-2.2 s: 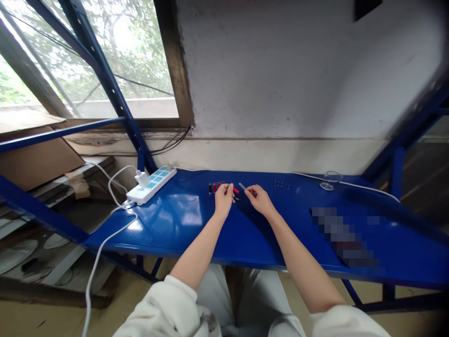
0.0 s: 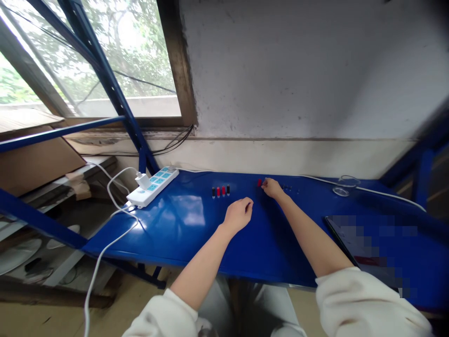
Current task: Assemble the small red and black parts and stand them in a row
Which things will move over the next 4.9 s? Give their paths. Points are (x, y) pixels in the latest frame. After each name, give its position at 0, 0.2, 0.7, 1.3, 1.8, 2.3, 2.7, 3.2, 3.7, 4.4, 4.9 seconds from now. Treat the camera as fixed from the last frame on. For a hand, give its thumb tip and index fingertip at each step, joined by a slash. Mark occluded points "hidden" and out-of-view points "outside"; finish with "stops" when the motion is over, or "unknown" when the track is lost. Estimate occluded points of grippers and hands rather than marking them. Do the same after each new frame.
small black sleeve part: (228, 190) (228, 190) (230, 191) (232, 192) (248, 195) (247, 195) (244, 196) (238, 195) (247, 196) (257, 195) (260, 187)
small translucent tube: hidden hidden hidden hidden hidden hidden hidden (252, 193) (244, 191) (257, 187) (265, 185)
left hand: (251, 204)/(254, 206) (250, 204)/(253, 205) (237, 200)/(229, 182) (232, 192)/(234, 187) (244, 194)/(243, 191) (242, 192)/(243, 197) (239, 189)/(241, 201) (235, 187)/(236, 200) (246, 193)/(245, 194) (246, 199)/(248, 196) (250, 205)/(252, 206)
right hand: (263, 187)/(262, 186) (262, 188)/(263, 187) (258, 196)/(257, 196) (250, 198)/(248, 198) unknown

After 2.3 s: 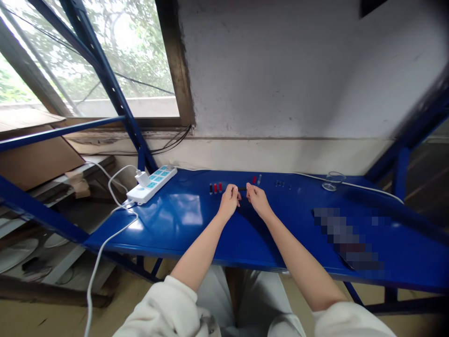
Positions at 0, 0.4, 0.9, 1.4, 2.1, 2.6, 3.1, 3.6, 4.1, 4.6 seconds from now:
small black sleeve part: (242, 189) (239, 190) (234, 189) (242, 190) (251, 190) (255, 183) stops
small red sleeve part: (220, 187) (220, 187) (220, 187) (220, 187) (220, 187) (220, 187) (220, 187) (220, 187) (229, 189) (244, 188)
small translucent tube: hidden hidden (246, 187) (239, 185) (252, 183) (259, 181) stops
left hand: (237, 187)/(239, 192) (234, 184)/(237, 196) (231, 182)/(232, 195) (241, 188)/(240, 189) (242, 193)/(243, 191) (244, 199)/(247, 200) (244, 199)/(246, 202) (231, 194)/(221, 178) (227, 189)/(229, 186) (240, 188)/(240, 187)
right hand: (249, 184)/(249, 196) (247, 185)/(248, 197) (255, 181)/(257, 194) (244, 192)/(242, 192) (250, 191)/(253, 192) (255, 185)/(256, 187) (257, 186)/(259, 188) (259, 189)/(262, 190) (252, 188)/(253, 192) (252, 183)/(250, 195)

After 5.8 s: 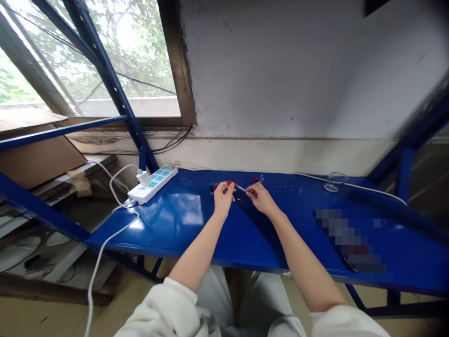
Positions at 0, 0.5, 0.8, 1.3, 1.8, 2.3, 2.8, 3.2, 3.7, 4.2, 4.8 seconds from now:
small red sleeve part: (229, 183) (239, 189) (243, 189) (254, 188) stops
small red sleeve part: (215, 186) (215, 186) (215, 186) (215, 186) (215, 186) (215, 186) (220, 187) (223, 188) (244, 188) (241, 188) (239, 187)
small translucent tube: (241, 188) (265, 187) stops
left hand: (234, 183)/(233, 185) (241, 188)/(239, 189) (244, 190)/(244, 191) (256, 190)/(256, 191) (255, 190)/(254, 190) (257, 190)/(254, 190) (227, 191)/(218, 178) (223, 189)/(226, 187) (241, 188)/(241, 187) (238, 186)/(238, 185) (241, 188)/(244, 185)
right hand: (248, 193)/(246, 193) (264, 193)/(265, 192) (262, 192)/(263, 192) (262, 191)/(263, 191) (263, 192)/(263, 193) (262, 192)/(264, 192) (261, 196)/(263, 197) (250, 193)/(252, 198) (250, 185)/(251, 195) (247, 189)/(247, 184) (245, 189)/(246, 192)

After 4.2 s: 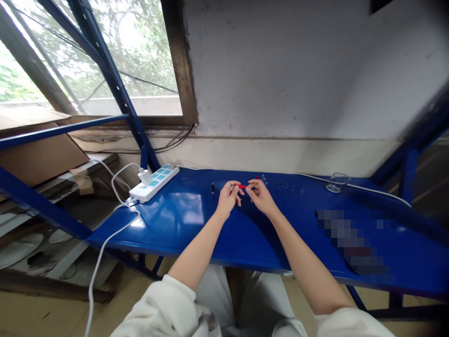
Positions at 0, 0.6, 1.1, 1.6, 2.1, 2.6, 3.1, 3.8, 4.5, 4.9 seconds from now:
small red sleeve part: (243, 187) (240, 186) (229, 184) (241, 191) (255, 189) stops
small black sleeve part: (213, 188) (213, 188) (213, 188) (213, 188) (213, 188) (213, 188) (213, 188) (216, 184) (245, 188) (244, 187)
small translucent tube: hidden hidden (247, 191) (267, 190) stops
left hand: (240, 185)/(240, 185) (242, 187)/(245, 185) (233, 182)/(233, 185) (245, 193)/(244, 193) (258, 191)/(255, 193) (260, 194)/(256, 195) (253, 188)/(251, 181) (219, 186)/(222, 185) (243, 187)/(243, 186) (241, 185)/(242, 186)
right hand: (248, 188)/(248, 183) (247, 189)/(247, 192) (252, 197)/(253, 196) (265, 194)/(266, 195) (265, 195)/(266, 195) (265, 195)/(266, 195) (265, 196)/(268, 197) (250, 193)/(253, 199) (250, 187)/(250, 193) (250, 187)/(250, 191)

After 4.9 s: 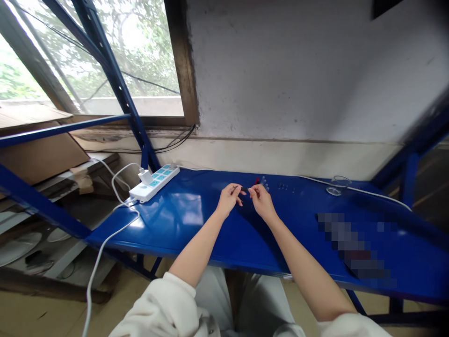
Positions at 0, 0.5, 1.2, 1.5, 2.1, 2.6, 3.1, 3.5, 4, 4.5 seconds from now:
small black sleeve part: (245, 189) (243, 190) (239, 191) (240, 191) (246, 189) (239, 190) (230, 184) (257, 195) (256, 198) hidden
small translucent tube: hidden hidden hidden hidden hidden (246, 189) (249, 192) (268, 197) stops
left hand: (241, 186)/(242, 188) (239, 185)/(239, 197) (236, 184)/(231, 195) (238, 185)/(231, 195) (243, 189)/(242, 189) (236, 182)/(236, 192) (233, 182)/(233, 184) (263, 198)/(260, 198) (261, 203)/(257, 199) (259, 200)/(262, 197)
right hand: (250, 189)/(250, 192) (250, 189)/(249, 193) (247, 191)/(247, 192) (248, 191)/(247, 190) (252, 189)/(250, 192) (250, 191)/(247, 191) (253, 197)/(253, 198) (268, 202)/(267, 201) stops

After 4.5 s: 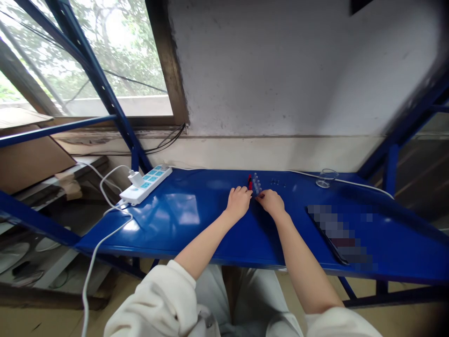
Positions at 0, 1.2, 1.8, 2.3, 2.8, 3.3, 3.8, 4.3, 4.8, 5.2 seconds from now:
small black sleeve part: hidden (223, 185) (228, 187) (226, 189) (225, 189) (207, 185) stops
left hand: (250, 196)/(254, 193) (220, 185)/(219, 183) (227, 188)/(230, 183) (228, 188)/(228, 185) (230, 192)/(229, 193) (212, 188)/(211, 191) (207, 192)/(206, 192) (210, 183)/(201, 176) (247, 195)/(254, 186) (248, 193)/(255, 185)
right hand: (257, 198)/(259, 199) (233, 194)/(235, 195) (234, 191)/(235, 192) (232, 192)/(232, 192) (232, 192)/(231, 192) (229, 195)/(227, 190) (232, 191)/(229, 188) (246, 181)/(245, 177) (270, 181)/(269, 180) (258, 194)/(261, 192)

